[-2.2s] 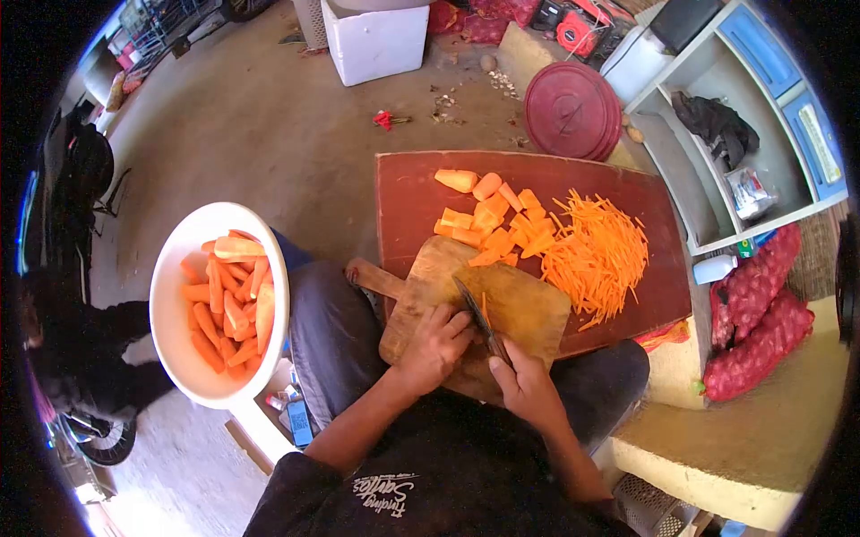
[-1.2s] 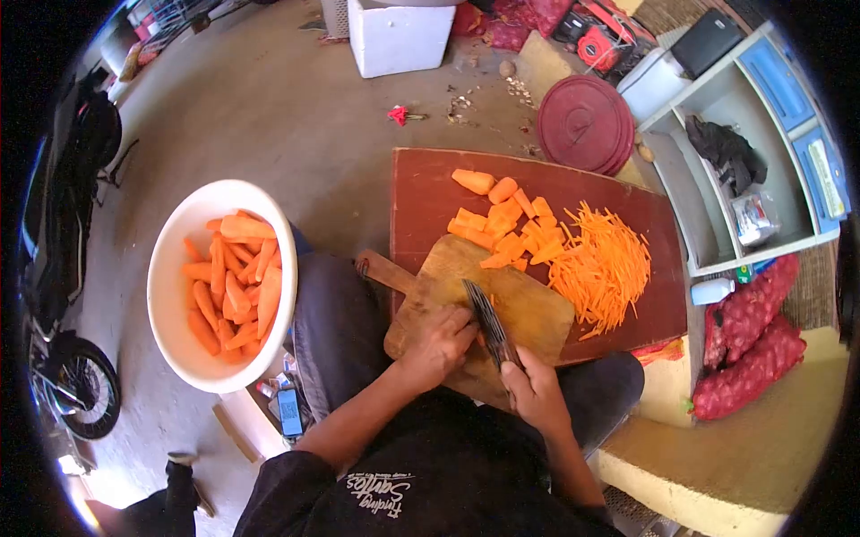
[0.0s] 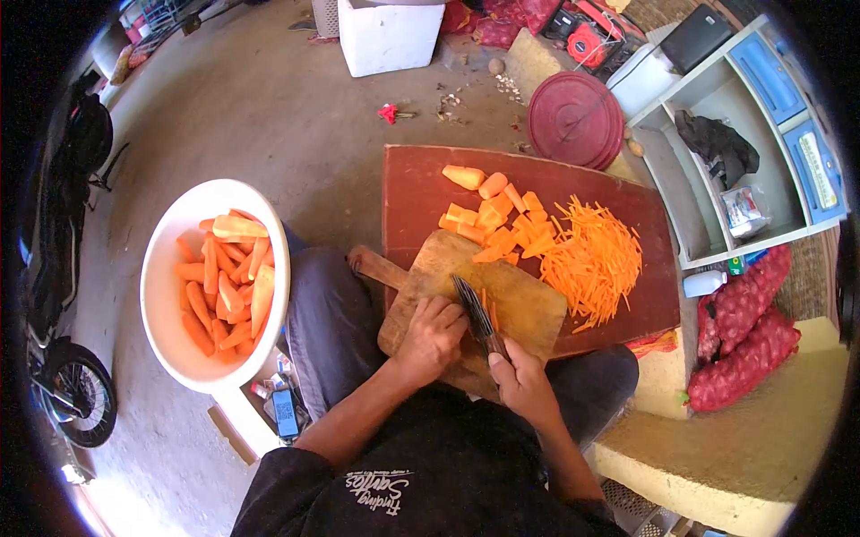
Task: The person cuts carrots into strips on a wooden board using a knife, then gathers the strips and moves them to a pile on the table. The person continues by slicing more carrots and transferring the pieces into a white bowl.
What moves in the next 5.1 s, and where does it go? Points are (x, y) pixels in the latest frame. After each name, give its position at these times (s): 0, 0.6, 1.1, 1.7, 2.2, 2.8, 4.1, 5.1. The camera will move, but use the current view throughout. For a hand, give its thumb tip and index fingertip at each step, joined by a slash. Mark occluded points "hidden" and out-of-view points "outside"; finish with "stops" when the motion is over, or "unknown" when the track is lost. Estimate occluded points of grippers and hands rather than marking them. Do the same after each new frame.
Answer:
cleaver knife with wooden handle: (481, 322) (489, 346) (609, 290) (608, 296) (542, 333) (529, 337) (503, 343) (496, 337)
small bunch of carrot strips: (489, 310) (487, 312) (577, 271) hidden hidden hidden hidden hidden
left hand: (455, 342)/(466, 322) (451, 313)/(452, 307) (503, 285)/(506, 279) (533, 248)/(538, 240) (488, 345)/(487, 325) (482, 345)/(493, 324) (469, 351)/(487, 329) (463, 349)/(479, 326)
right hand: (495, 352)/(492, 359) (506, 373)/(500, 378) (616, 313)/(603, 314) (615, 322)/(600, 313) (555, 364)/(543, 362) (535, 371)/(526, 364) (509, 375)/(510, 361) (505, 366)/(505, 353)

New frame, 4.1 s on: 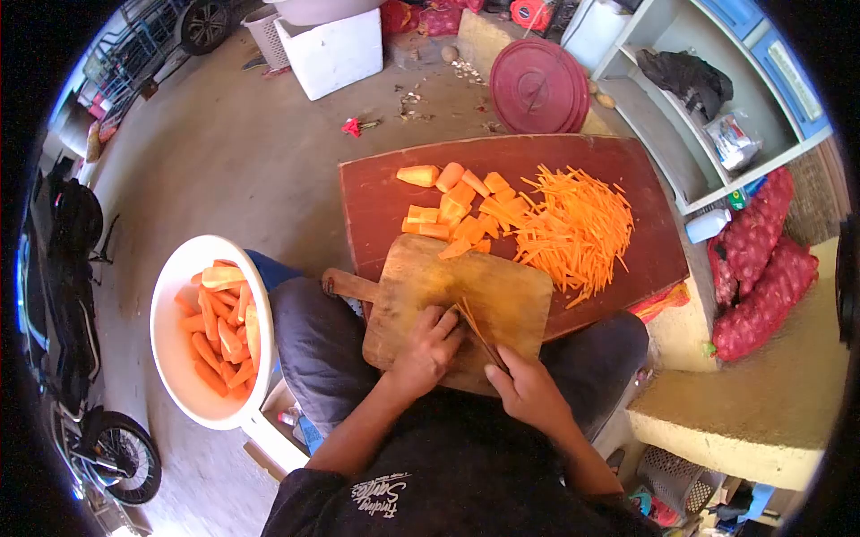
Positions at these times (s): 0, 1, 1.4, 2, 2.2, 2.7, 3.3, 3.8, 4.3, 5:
cleaver knife with wooden handle: (481, 337) (471, 332) (461, 315) (473, 336) (467, 324) (457, 318) (468, 319) (539, 291) (603, 243) (602, 244)
short carrot slice: (466, 315) (466, 316) (460, 307) (470, 319) (470, 315) (467, 312) (462, 320) (544, 258) hidden hidden
left hand: (452, 350)/(465, 324) (446, 348)/(456, 323) (447, 345)/(455, 324) (441, 340)/(452, 323) (443, 339)/(454, 321) (442, 334)/(449, 320) (437, 329)/(443, 321) (437, 325)/(441, 321) (442, 325)/(446, 320) (499, 220)/(498, 215)
right hand: (491, 368)/(493, 354) (484, 361)/(484, 347) (477, 350)/(475, 334) (490, 368)/(492, 363) (482, 355)/(486, 351) (472, 351)/(471, 337) (485, 356)/(486, 349) (550, 314)/(550, 312) (629, 258)/(604, 251) (619, 259)/(600, 256)

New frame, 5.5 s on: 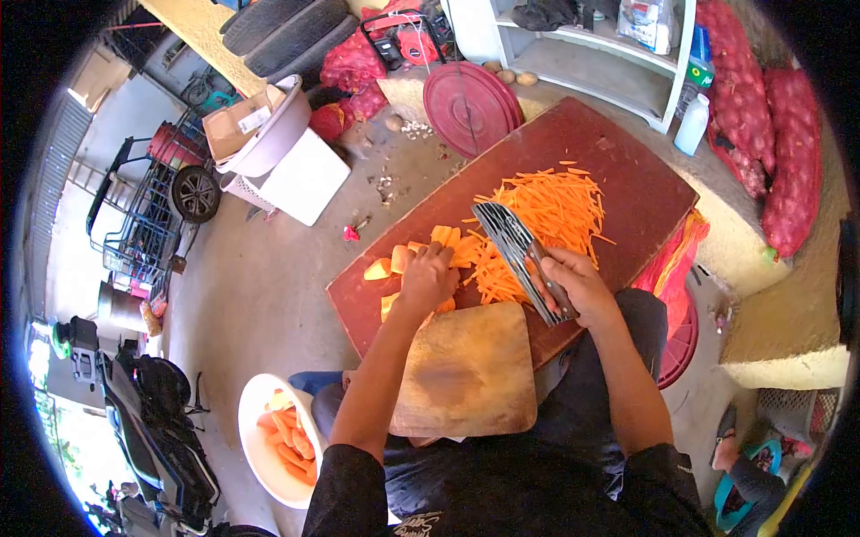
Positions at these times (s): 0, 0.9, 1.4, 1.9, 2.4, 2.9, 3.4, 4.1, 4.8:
cleaver knife with wooden handle: (521, 258) (486, 319) (435, 396) (455, 405) (433, 390) (434, 395) (440, 400) (437, 405) (436, 407)
long carrot slices: hidden (438, 365) (450, 388) (445, 385) (449, 383) (443, 383) stops
left hand: (452, 268)/(449, 253) (440, 375)/(430, 354) (445, 413)/(444, 399) (444, 414)/(443, 398) (445, 418)/(445, 397) (441, 417)/(442, 397) (441, 418)/(439, 399) (440, 416)/(435, 402) (440, 418)/(433, 408)
right hand: (542, 259)/(527, 263) (515, 324)/(508, 330) (455, 423)/(455, 405) (481, 441)/(483, 417) (457, 420)/(457, 395) (460, 427)/(463, 408) (460, 429)/(457, 404) (458, 434)/(459, 413) (455, 437)/(455, 415)

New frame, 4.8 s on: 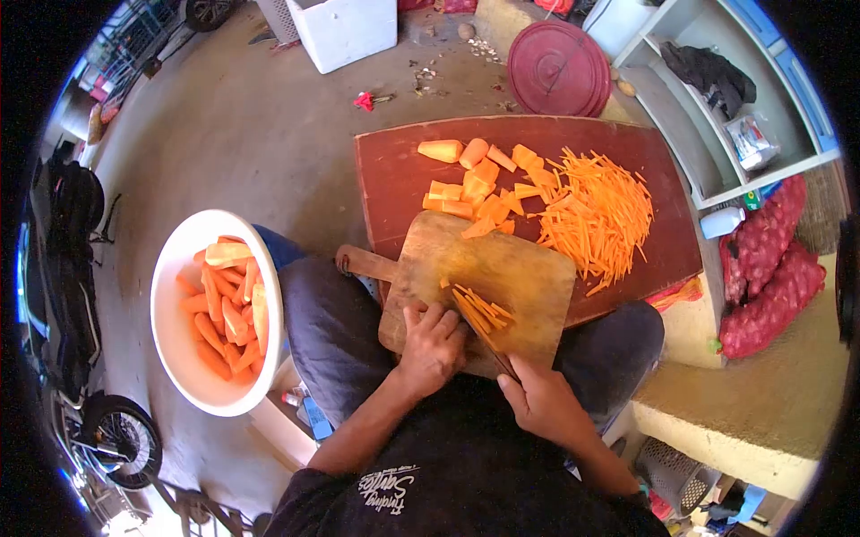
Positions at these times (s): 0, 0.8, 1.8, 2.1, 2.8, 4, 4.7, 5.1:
cleaver knife with wooden handle: (484, 336) (492, 324) (604, 224) (609, 236) (598, 248) (588, 244) (550, 297) (518, 313)
long carrot slices: (480, 310) (486, 310) (585, 234) hidden hidden hidden hidden hidden
wide carrot slices: hidden hidden hidden hidden hidden (509, 182) (485, 306) (490, 308)
left hand: (460, 346)/(462, 333) (455, 330)/(460, 322) (463, 305)/(461, 293) (587, 253)/(595, 220) (558, 175)/(553, 158) (507, 190)/(519, 173) (483, 329)/(476, 289) (488, 336)/(489, 306)
right hand: (501, 377)/(503, 350) (509, 362)/(514, 341) (610, 259)/(614, 245) (599, 276)/(612, 251) (600, 287)/(606, 267) (596, 282)/(603, 267) (571, 334)/(573, 316) (534, 361)/(527, 336)

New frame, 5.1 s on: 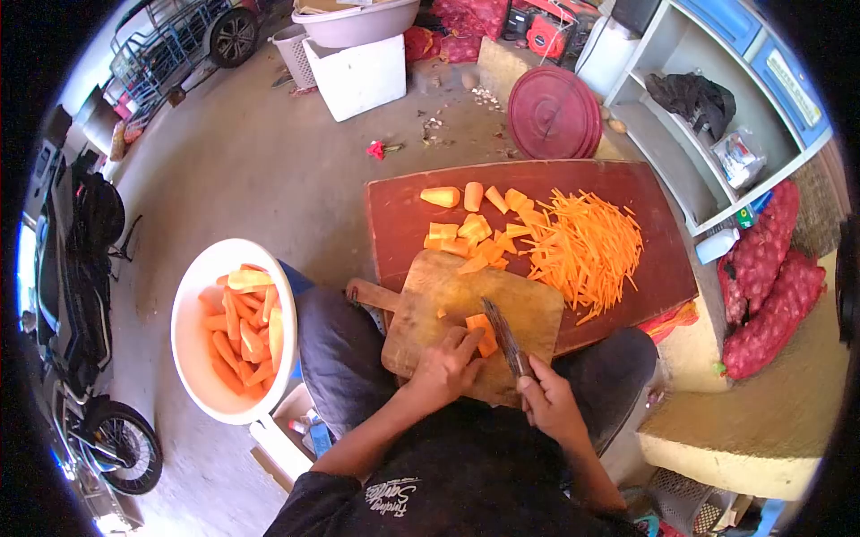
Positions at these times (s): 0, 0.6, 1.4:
cleaver knife with wooden handle: (507, 338) (502, 342) (491, 355)
right hand: (521, 381)/(516, 360) (511, 374)/(512, 350) (510, 403)/(511, 376)

